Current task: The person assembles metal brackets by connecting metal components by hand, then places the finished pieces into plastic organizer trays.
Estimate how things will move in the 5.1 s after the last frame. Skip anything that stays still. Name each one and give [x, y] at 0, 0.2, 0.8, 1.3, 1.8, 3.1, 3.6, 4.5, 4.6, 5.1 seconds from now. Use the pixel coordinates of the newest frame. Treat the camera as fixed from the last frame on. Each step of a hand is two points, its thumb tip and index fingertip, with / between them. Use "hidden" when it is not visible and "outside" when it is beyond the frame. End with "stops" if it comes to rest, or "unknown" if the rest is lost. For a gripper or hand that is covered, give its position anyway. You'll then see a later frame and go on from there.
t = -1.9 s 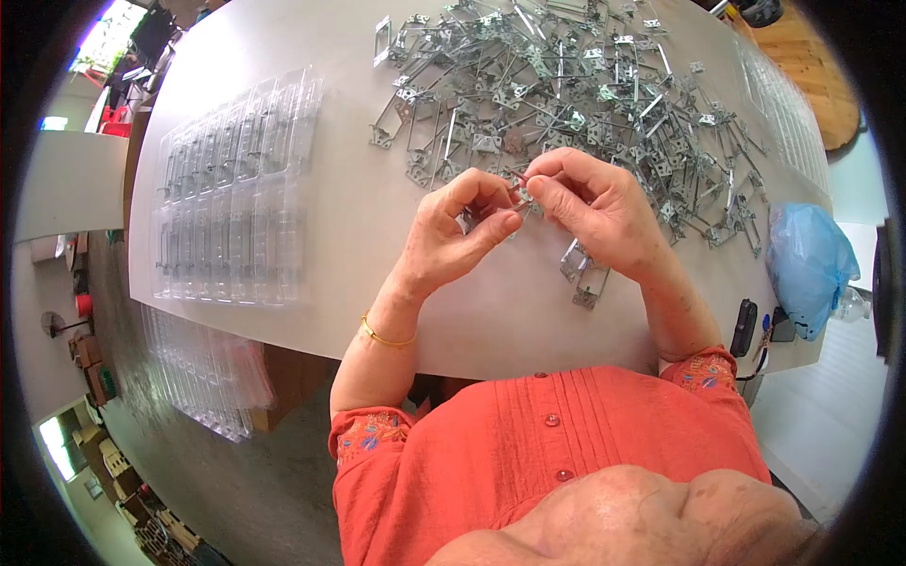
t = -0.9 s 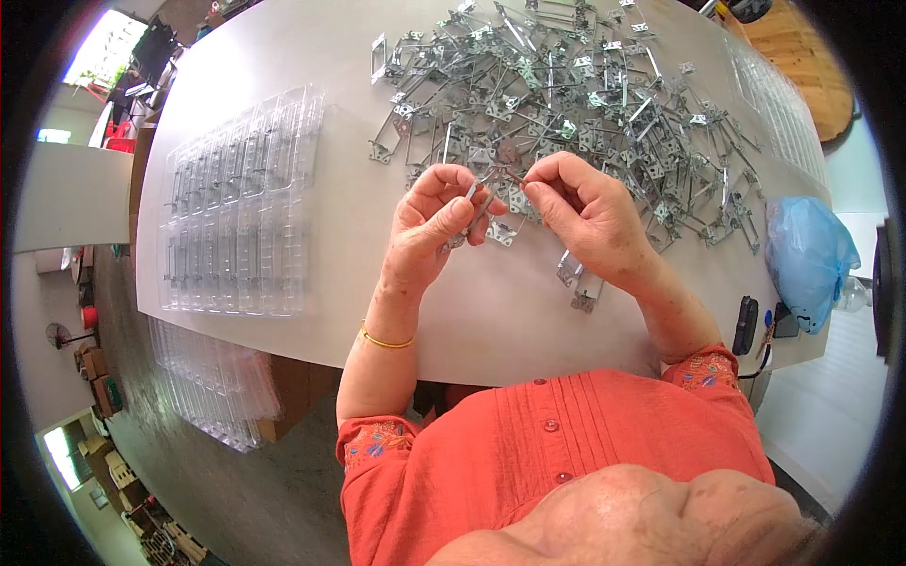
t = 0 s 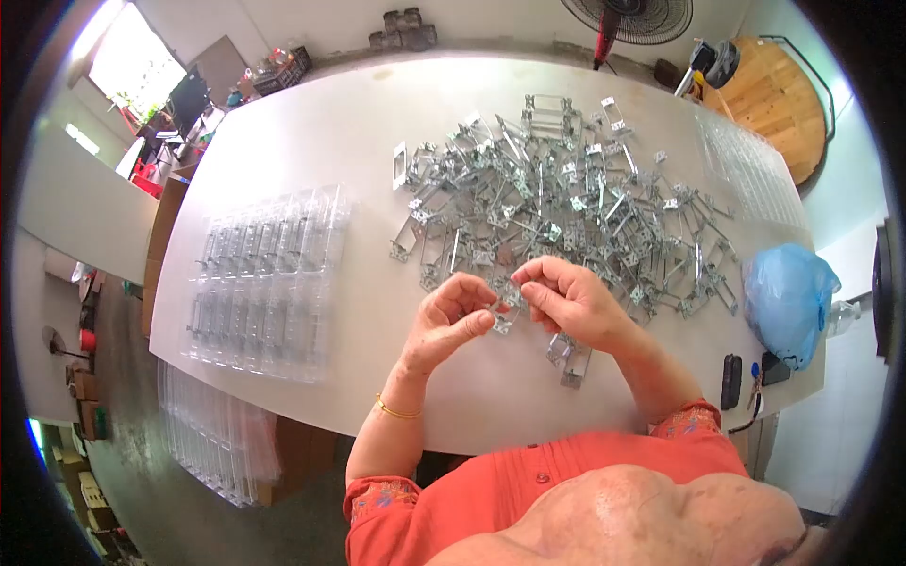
metal bracket with perforated end plates: [495, 300] [498, 308] [494, 339] [479, 302] [499, 305] [489, 306] [485, 299] [502, 300] [503, 303] [504, 323]
small thin metal pin: [512, 282] [513, 284] [507, 284] [502, 284] [511, 291] [518, 283] [526, 261] [520, 278] [517, 284] [527, 264]
left hand: [493, 317]/[490, 295] [496, 324]/[493, 303] [514, 350]/[515, 325] [470, 292]/[477, 282] [500, 320]/[500, 283] [445, 285]/[483, 280] [465, 289]/[477, 305] [492, 309]/[496, 314] [495, 312]/[498, 316] [507, 329]/[510, 325]
right hand: [526, 289]/[516, 285] [526, 284]/[516, 289] [538, 271]/[542, 281] [520, 296]/[514, 291] [520, 299]/[517, 302] [528, 291]/[531, 279] [535, 276]/[536, 267] [529, 289]/[523, 274] [526, 291]/[518, 280] [533, 278]/[532, 278]

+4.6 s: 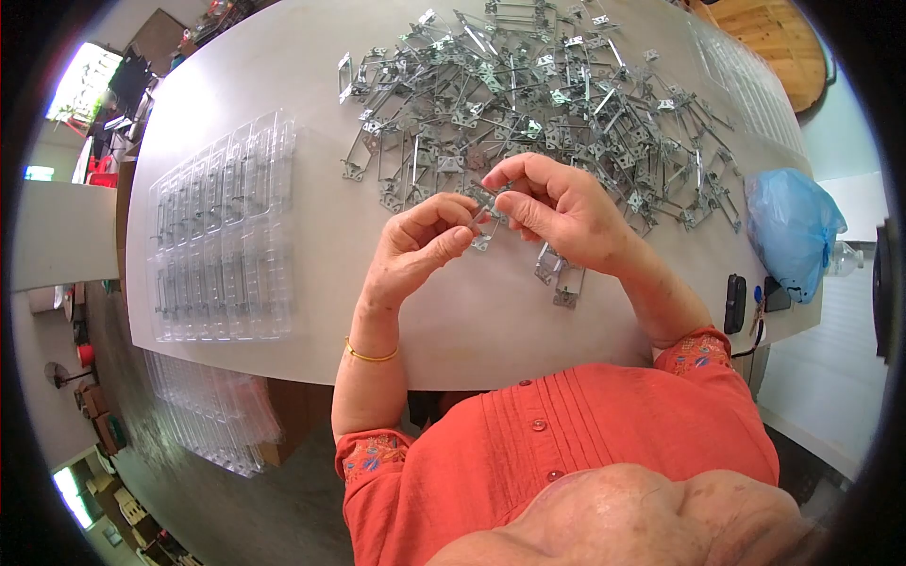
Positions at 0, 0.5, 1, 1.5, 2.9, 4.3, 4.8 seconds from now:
metal bracket with perforated end plates: [476, 216] [480, 240] [450, 214] [456, 207] [457, 210] [492, 237] [445, 272]
small thin metal pin: [491, 191] [503, 166] [490, 177] [489, 178] [485, 189] [523, 215] [483, 314]
left hand: [467, 229]/[472, 232] [484, 248]/[488, 241] [427, 210]/[447, 206] [439, 214]/[456, 212] [438, 208]/[454, 211] [471, 252]/[481, 249] [462, 278]/[454, 261]
right hand: [504, 200]/[493, 187] [511, 183]/[510, 183] [505, 189]/[505, 195] [505, 187]/[501, 181] [507, 202]/[502, 201] [528, 231]/[516, 224] [489, 309]/[481, 310]

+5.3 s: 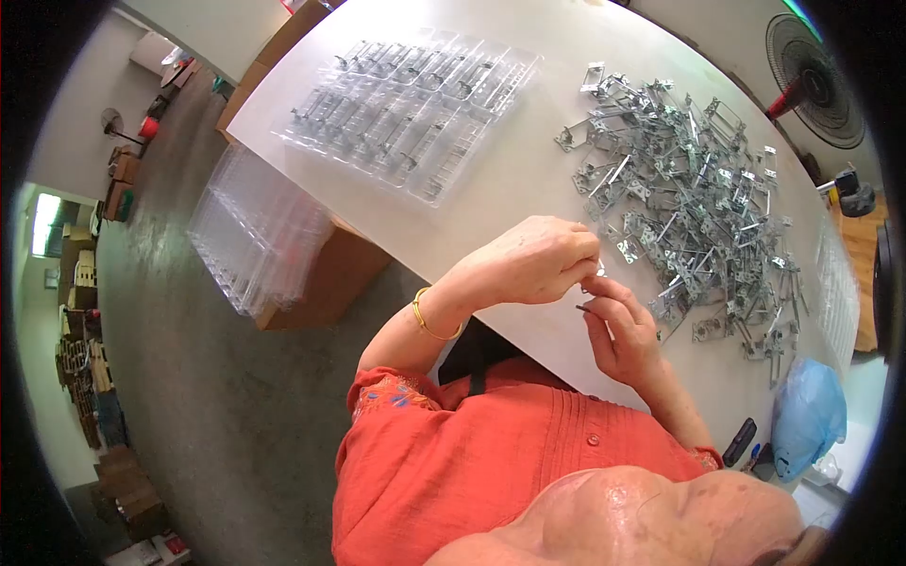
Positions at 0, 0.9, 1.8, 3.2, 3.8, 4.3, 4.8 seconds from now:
metal bracket with perforated end plates: [595, 272] [526, 225] [453, 154] hidden hidden hidden hidden
small thin metal pin: [583, 308] [542, 334] [543, 326] [553, 351] [583, 368] [587, 368] [592, 365]
metal bracket with perforated end plates: hidden hidden hidden hidden hidden [708, 255] [678, 214]
left hand: [588, 270]/[581, 268] [515, 244]/[512, 237] [442, 169]/[438, 165] [619, 225]/[616, 221] [681, 275]/[692, 269] [693, 272]/[711, 268] [677, 203]/[675, 202]
right hand: [592, 314]/[589, 306] [554, 340]/[560, 332] [556, 332]/[555, 324] [568, 358]/[569, 352] [596, 374]/[596, 369] [597, 378]/[596, 368] [602, 373]/[604, 366]

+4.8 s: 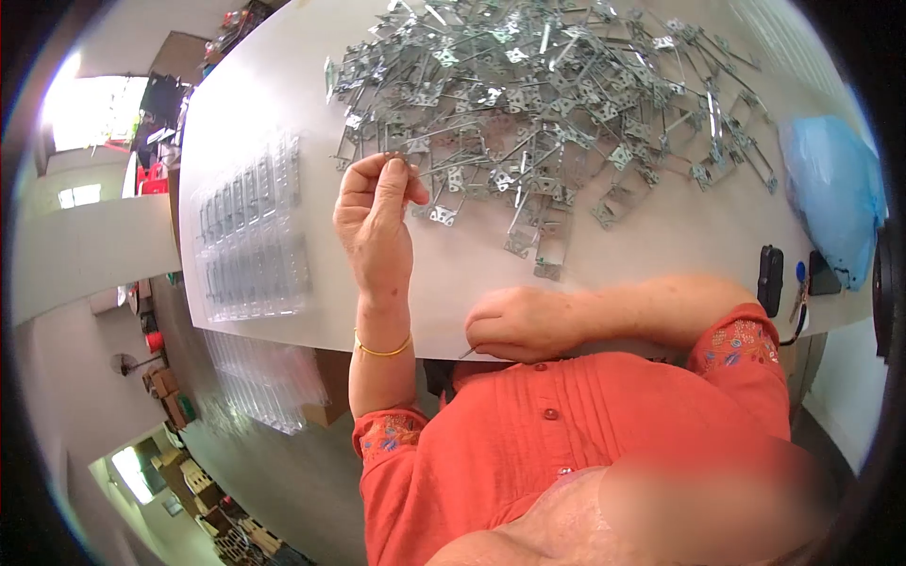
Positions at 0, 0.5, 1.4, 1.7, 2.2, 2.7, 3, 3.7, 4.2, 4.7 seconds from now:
small thin metal pin: [467, 354] [478, 203] [495, 172] [486, 192] [508, 149] [484, 200] [485, 208] [482, 240] [486, 209] [485, 211]
metal bracket with perforated end plates: [411, 166] [406, 222] [466, 208] [479, 237] [481, 216] [469, 235] [469, 232] [483, 267] [444, 256] [461, 236]
left hand: [394, 163]/[397, 159] [392, 220]/[392, 216] [420, 234]/[417, 216] [501, 254]/[450, 203] [475, 237]/[481, 218] [447, 228]/[488, 220] [468, 241]/[476, 225] [500, 267]/[479, 241] [417, 238]/[469, 238] [444, 244]/[474, 233]
right hand: [484, 354]/[485, 344] [496, 227]/[487, 211] [515, 195]/[509, 182] [506, 206]/[504, 193] [516, 175]/[516, 166] [507, 216]/[505, 212] [509, 221]/[508, 213] [503, 232]/[500, 225] [502, 219]/[502, 218] [508, 221]/[505, 220]

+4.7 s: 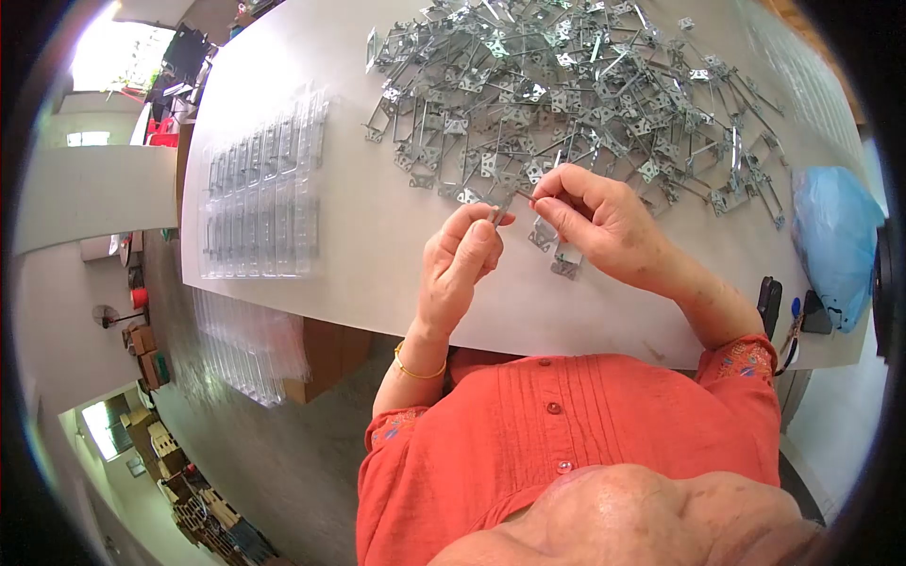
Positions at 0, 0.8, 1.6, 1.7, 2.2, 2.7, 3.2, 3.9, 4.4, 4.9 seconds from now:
small thin metal pin: [524, 195] [533, 211] [526, 210] [526, 210] [529, 211] [523, 233] [531, 203] [531, 192] [530, 195] [527, 202]
metal bracket with perforated end plates: [495, 216] [528, 250] [509, 222] [509, 218] [497, 221] [510, 232] [504, 238] [482, 223] [503, 222] [504, 209]
left hand: [480, 221]/[507, 217] [530, 263]/[530, 248] [492, 228]/[517, 226] [500, 232]/[517, 224] [493, 229]/[505, 223] [499, 236]/[513, 216] [511, 277]/[510, 201] [457, 204]/[511, 201] [485, 206]/[520, 209] [494, 212]/[515, 216]
right hand: [546, 209]/[541, 208] [542, 218]/[547, 229] [542, 220]/[539, 220] [539, 223]/[537, 224] [553, 222]/[558, 222] [545, 235]/[542, 231] [547, 207]/[537, 213] [548, 204]/[542, 204] [546, 207]/[543, 211] [546, 217]/[542, 218]

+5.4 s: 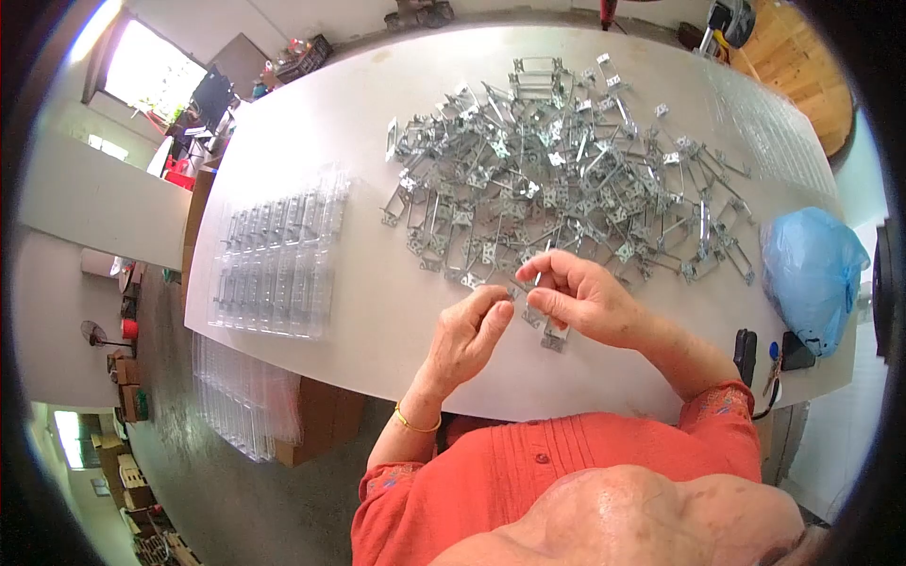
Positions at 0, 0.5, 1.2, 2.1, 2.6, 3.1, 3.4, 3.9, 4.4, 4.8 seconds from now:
small thin metal pin: [521, 286] [517, 295] [530, 264] [516, 282] [517, 290] [518, 293] [537, 273] [519, 298] [518, 305] [525, 280]
metal bracket with perforated end plates: [510, 297] [516, 312] [508, 307] [486, 307] [493, 299] [518, 318] [523, 332] [502, 309] [501, 310] [503, 302]
left hand: [508, 306]/[505, 301] [519, 320]/[514, 305] [508, 312]/[511, 310] [468, 290]/[506, 299] [480, 302]/[501, 303] [505, 324]/[517, 323] [518, 337]/[529, 339] [486, 302]/[510, 311] [504, 319]/[498, 305] [512, 316]/[494, 294]
right hand: [532, 299]/[524, 282] [530, 298]/[522, 298] [540, 270]/[536, 270] [535, 294]/[527, 292] [534, 300]/[525, 290] [531, 295]/[525, 308] [539, 280]/[541, 292] [528, 306]/[527, 308] [526, 312]/[526, 315] [536, 292]/[534, 292]

